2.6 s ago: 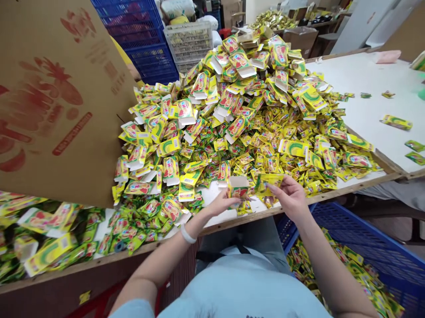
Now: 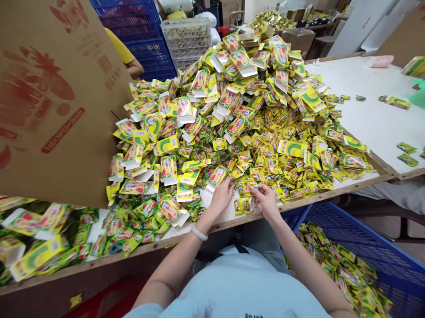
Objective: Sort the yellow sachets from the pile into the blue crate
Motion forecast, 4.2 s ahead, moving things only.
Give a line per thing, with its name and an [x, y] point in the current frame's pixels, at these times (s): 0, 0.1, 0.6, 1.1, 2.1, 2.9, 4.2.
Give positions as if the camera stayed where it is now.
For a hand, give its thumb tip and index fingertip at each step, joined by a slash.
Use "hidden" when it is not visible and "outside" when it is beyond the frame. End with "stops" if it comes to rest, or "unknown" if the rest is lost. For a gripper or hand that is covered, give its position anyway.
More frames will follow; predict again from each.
small yellow carton: [216, 178] [216, 178] [216, 178] [218, 175] [241, 198] [249, 217] hidden
bunch of yellow and green sachets: [252, 187] [254, 187] [246, 187] [252, 195] [249, 178] hidden hidden
left hand: [234, 185]/[238, 181] [237, 187]/[237, 184] [238, 188]/[239, 188] [229, 184]/[235, 183] [254, 212]/[249, 211] [256, 240]/[255, 224] [241, 181]/[246, 180]
right hand: [252, 187]/[258, 190] [253, 187]/[260, 190] [247, 193]/[253, 193] [251, 198]/[252, 199] [249, 186]/[250, 184] [258, 223]/[259, 230] [255, 186]/[256, 188]

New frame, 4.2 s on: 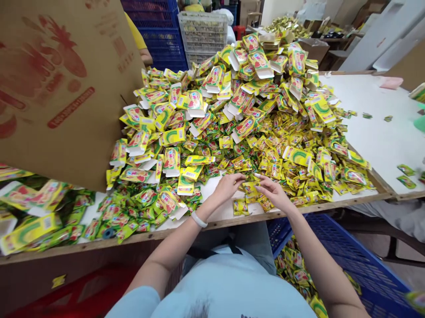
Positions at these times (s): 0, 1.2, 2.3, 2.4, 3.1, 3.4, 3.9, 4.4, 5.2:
small yellow carton: [199, 160] [238, 187] [347, 149] [360, 145] [360, 145] hidden hidden hidden hidden
small yellow carton: [191, 172] [191, 172] [191, 172] [191, 172] [191, 172] [191, 172] [191, 172] [205, 167] [222, 196]
bunch of yellow and green sachets: [250, 184] [247, 173] hidden hidden hidden hidden hidden hidden hidden
bunch of yellow and green sachets: hidden hidden hidden hidden [229, 189] [232, 185] [234, 187] [251, 182] [240, 193]
left hand: [242, 182]/[246, 181] [251, 202]/[248, 186] [229, 180]/[222, 169] [231, 180]/[224, 171] [228, 181]/[226, 175] [226, 181]/[229, 180] [211, 178]/[213, 174] [208, 178]/[206, 165] [239, 211]/[234, 201]
right hand: [256, 188]/[257, 190] [257, 179]/[253, 176] [334, 145]/[337, 143] [295, 154]/[294, 154] [232, 196]/[231, 199] [239, 185]/[236, 186] [235, 189]/[239, 190] [248, 188]/[251, 187] [250, 200]/[240, 195]

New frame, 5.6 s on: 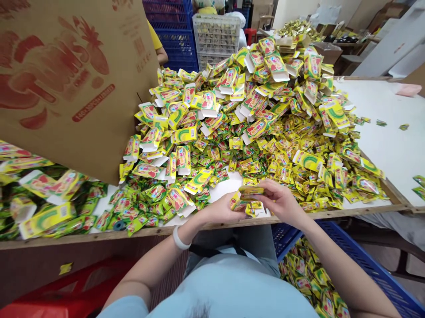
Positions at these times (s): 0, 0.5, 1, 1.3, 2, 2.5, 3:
small yellow carton: [237, 202] [239, 205] [369, 151] [401, 158] hidden hidden hidden
bunch of yellow and green sachets: hidden hidden hidden [255, 196] [242, 176] [253, 191] [271, 179]
left hand: [250, 218]/[247, 208] [246, 224]/[244, 211] [233, 191]/[236, 186] [222, 181]/[225, 172] [239, 184]/[243, 183] [200, 179]/[216, 173] unknown
right hand: [255, 196]/[250, 193] [250, 202]/[247, 208] [349, 162]/[359, 159] [252, 202]/[255, 197] [249, 180]/[252, 183] [251, 197]/[250, 198] [265, 184]/[262, 180]

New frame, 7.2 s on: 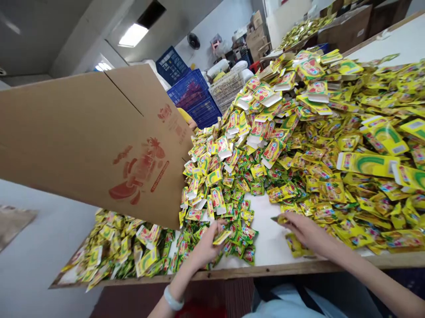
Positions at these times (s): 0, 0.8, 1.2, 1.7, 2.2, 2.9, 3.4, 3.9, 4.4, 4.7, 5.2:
small yellow carton: [222, 237] [265, 253] [274, 251] outside outside hidden hidden hidden hidden hidden hidden
bunch of yellow and green sachets: [280, 219] [265, 233] hidden hidden hidden hidden hidden hidden hidden hidden hidden
left hand: [226, 240]/[228, 234] [278, 261]/[274, 238] [285, 270]/[281, 230] [262, 247]/[256, 217] [272, 232]/[263, 205] [220, 230]/[204, 222] [254, 227]/[242, 211] [250, 223]/[253, 217] [267, 221]/[273, 216] [269, 221]/[274, 212] [274, 235]/[267, 211]
right hand: [284, 224]/[281, 227] [266, 235]/[268, 237] [279, 246]/[277, 252] outside [352, 210]/[368, 193] [311, 215]/[316, 204] [317, 213]/[326, 196] [278, 211]/[275, 208] [278, 214]/[275, 214] [284, 205]/[285, 209] [269, 223]/[271, 219]

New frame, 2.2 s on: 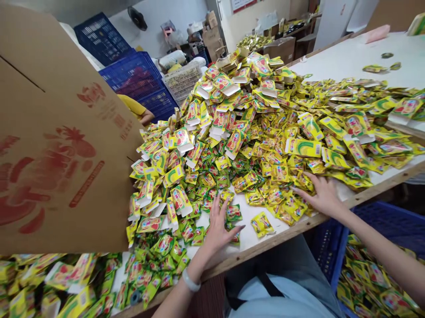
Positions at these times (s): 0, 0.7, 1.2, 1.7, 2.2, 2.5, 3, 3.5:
bunch of yellow and green sachets: hidden hidden hidden hidden [239, 211] [243, 210] [232, 215] [252, 207]
left hand: [239, 225]/[229, 200] [184, 240]/[161, 236] [221, 225]/[208, 211] [217, 221]/[220, 214] [234, 213]/[239, 208] [235, 214]/[239, 205] [241, 226]/[233, 205] [192, 206]/[197, 193]
right hand: [296, 190]/[304, 175] [270, 199]/[272, 190] [274, 196]/[279, 181] [243, 202]/[240, 201] [243, 204]/[241, 205] [248, 195]/[249, 199] [236, 216]/[237, 211] [247, 214]/[250, 215]

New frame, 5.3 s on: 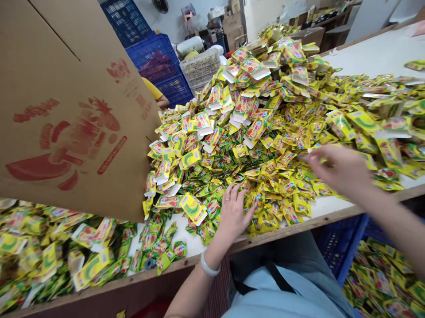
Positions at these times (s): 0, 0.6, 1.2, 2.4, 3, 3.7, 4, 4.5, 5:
small yellow carton: [193, 208] [193, 208] [193, 208] [239, 217] [244, 220] hidden hidden hidden hidden
bunch of yellow and green sachets: hidden [267, 190] [248, 202] [249, 202] hidden hidden hidden hidden hidden
bunch of yellow sachets: hidden hidden hidden hidden hidden hidden [269, 217] [271, 195] [261, 196]
left hand: [254, 207]/[249, 194] [247, 216]/[248, 209] [241, 207]/[239, 200] [257, 229]/[248, 204] [256, 239]/[251, 199] [235, 201]/[237, 198] [231, 215]/[232, 209] [231, 205]/[234, 201] [218, 190]/[220, 194]

